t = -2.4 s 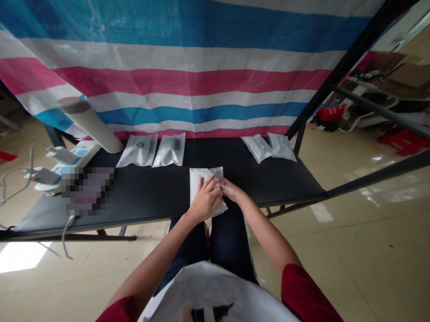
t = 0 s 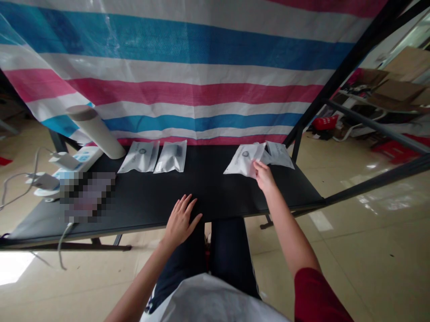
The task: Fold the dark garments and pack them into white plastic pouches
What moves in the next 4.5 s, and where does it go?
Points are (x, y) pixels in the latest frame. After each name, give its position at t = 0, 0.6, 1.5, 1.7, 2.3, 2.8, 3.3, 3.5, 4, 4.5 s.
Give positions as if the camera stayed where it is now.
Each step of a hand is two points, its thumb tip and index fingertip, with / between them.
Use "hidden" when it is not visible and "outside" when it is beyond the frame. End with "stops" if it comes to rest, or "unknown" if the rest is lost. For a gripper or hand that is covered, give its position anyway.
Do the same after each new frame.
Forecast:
white plastic pouch: (246, 160) (272, 150) stops
white plastic pouch: (171, 157) (171, 157) (196, 200) (194, 202) (199, 197) (208, 197) (208, 197) (209, 197) (211, 197) (207, 199)
dark garment: hidden hidden hidden hidden hidden hidden hidden hidden (241, 188) (217, 191)
left hand: (202, 216)/(200, 200) (200, 209)/(197, 195) (209, 196)/(207, 191) (205, 173)/(202, 171) (207, 169)/(208, 171) (215, 170)/(214, 167) (206, 192)/(204, 178) (208, 194)/(206, 180) (216, 199)/(213, 184) (205, 195)/(197, 178)
right hand: (252, 162)/(251, 161) (270, 161)/(270, 159) (238, 179)/(236, 182) (212, 176)/(211, 180) (213, 199)/(214, 208) (225, 206)/(223, 206) (209, 195)/(212, 194) (209, 196)/(211, 192) (244, 182)/(241, 185) (226, 184)/(225, 185)

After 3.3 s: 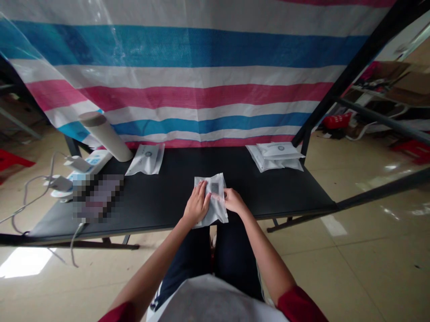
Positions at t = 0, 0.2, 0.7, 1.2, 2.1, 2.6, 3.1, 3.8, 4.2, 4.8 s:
dark garment: hidden hidden (245, 191) (220, 194) (215, 191) (216, 180) (217, 189) (210, 184) (211, 184) (202, 186)
left hand: (210, 195)/(208, 181) (211, 197)/(209, 182) (220, 202)/(217, 186) (208, 198)/(201, 181) (195, 198)/(197, 183) (193, 187)/(195, 180) (212, 196)/(211, 192) (200, 192)/(197, 186) (217, 208)/(215, 193) (200, 215)/(202, 197)
right hand: (212, 198)/(215, 197) (212, 199)/(215, 195) (247, 185)/(245, 188) (229, 187)/(229, 187) (235, 186)/(236, 196) (238, 183)/(236, 185) (230, 196)/(235, 190) (221, 197)/(224, 183) (232, 213)/(229, 212) (237, 216)/(234, 212)

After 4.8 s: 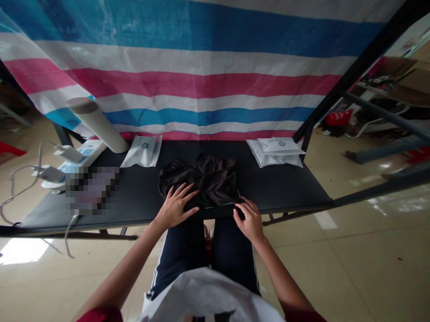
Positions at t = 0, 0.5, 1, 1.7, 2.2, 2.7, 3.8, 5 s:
dark garment: (200, 181) (198, 182) (200, 181) (198, 185) (200, 185) (213, 184) (207, 195) (211, 189)
left hand: (198, 209)/(200, 192) (213, 195)/(214, 183) (218, 199)/(216, 183) (172, 186)/(164, 175) (165, 186)/(161, 184) (209, 180)/(209, 175) (186, 219)/(191, 210) (189, 187)/(188, 186)
right hand: (236, 211)/(232, 207) (226, 186)/(224, 178) (222, 191)/(224, 178) (223, 191)/(225, 180) (233, 186)/(231, 185) (232, 186)/(230, 185) (233, 214)/(227, 209) (232, 183)/(230, 181)

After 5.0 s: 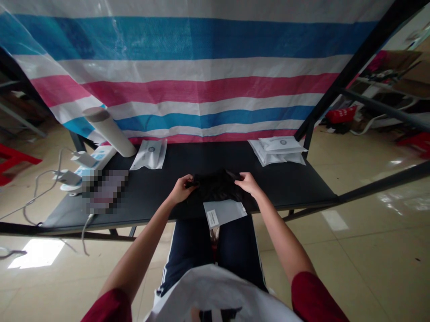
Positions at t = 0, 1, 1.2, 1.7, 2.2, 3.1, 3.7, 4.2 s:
dark garment: (215, 188) (209, 202) (210, 194) (212, 193) (211, 181) (214, 189) (215, 184) (214, 182)
left hand: (195, 186)/(194, 185) (184, 197)/(185, 198) (183, 196)/(187, 198) (196, 196)/(189, 185) (196, 187)/(187, 184) (210, 221)/(213, 198) (212, 203)/(209, 204) (212, 189)/(206, 198)
right hand: (235, 182)/(233, 180) (231, 217)/(227, 213) (237, 202)/(231, 200) (234, 192)/(236, 182) (234, 174)/(236, 169) (218, 223)/(213, 198) (217, 201)/(218, 199) (217, 202)/(211, 193)

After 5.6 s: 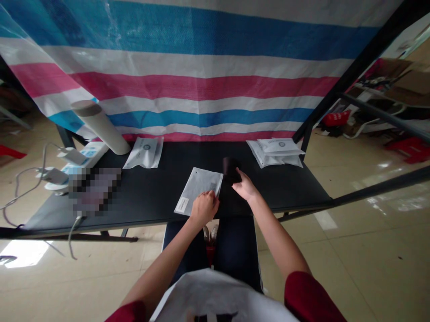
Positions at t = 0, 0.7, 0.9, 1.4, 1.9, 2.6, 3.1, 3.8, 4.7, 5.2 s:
white plastic pouch: (199, 191) (197, 187) (198, 193) (199, 192) (202, 192) (204, 191) (204, 191) (218, 211) (224, 194) (293, 192)
dark garment: (230, 170) (220, 188) (217, 194) (215, 185) hidden hidden hidden hidden hidden hidden
left hand: (217, 198)/(215, 200) (208, 189)/(206, 196) (210, 191)/(207, 198) (213, 191)/(211, 198) (220, 195)/(218, 198) (223, 222)/(220, 200) (216, 211)/(221, 211) (236, 235)/(241, 234) (239, 252)/(244, 255) (157, 165)/(156, 165)

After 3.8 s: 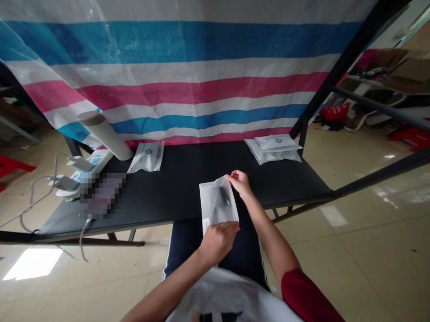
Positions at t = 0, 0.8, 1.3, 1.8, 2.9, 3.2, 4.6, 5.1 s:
white plastic pouch: (218, 207) (223, 191) (292, 186) (308, 179) stops
white plastic pouch: (147, 157) (147, 157) (147, 157) (150, 156) (203, 195) (202, 196) (204, 194) (208, 193)
left hand: (237, 229)/(242, 228) (240, 245)/(245, 248) (159, 167)/(158, 167) (158, 157)/(149, 150) (210, 171)/(209, 172) (212, 172)/(211, 172) (206, 185)/(204, 172) (208, 182)/(208, 176)
right hand: (225, 175)/(232, 177) (194, 190)/(198, 175) (273, 184)/(274, 172) (267, 185)/(271, 172) (213, 171)/(212, 169) (213, 184)/(214, 183) (210, 187)/(213, 187) (232, 176)/(231, 182)

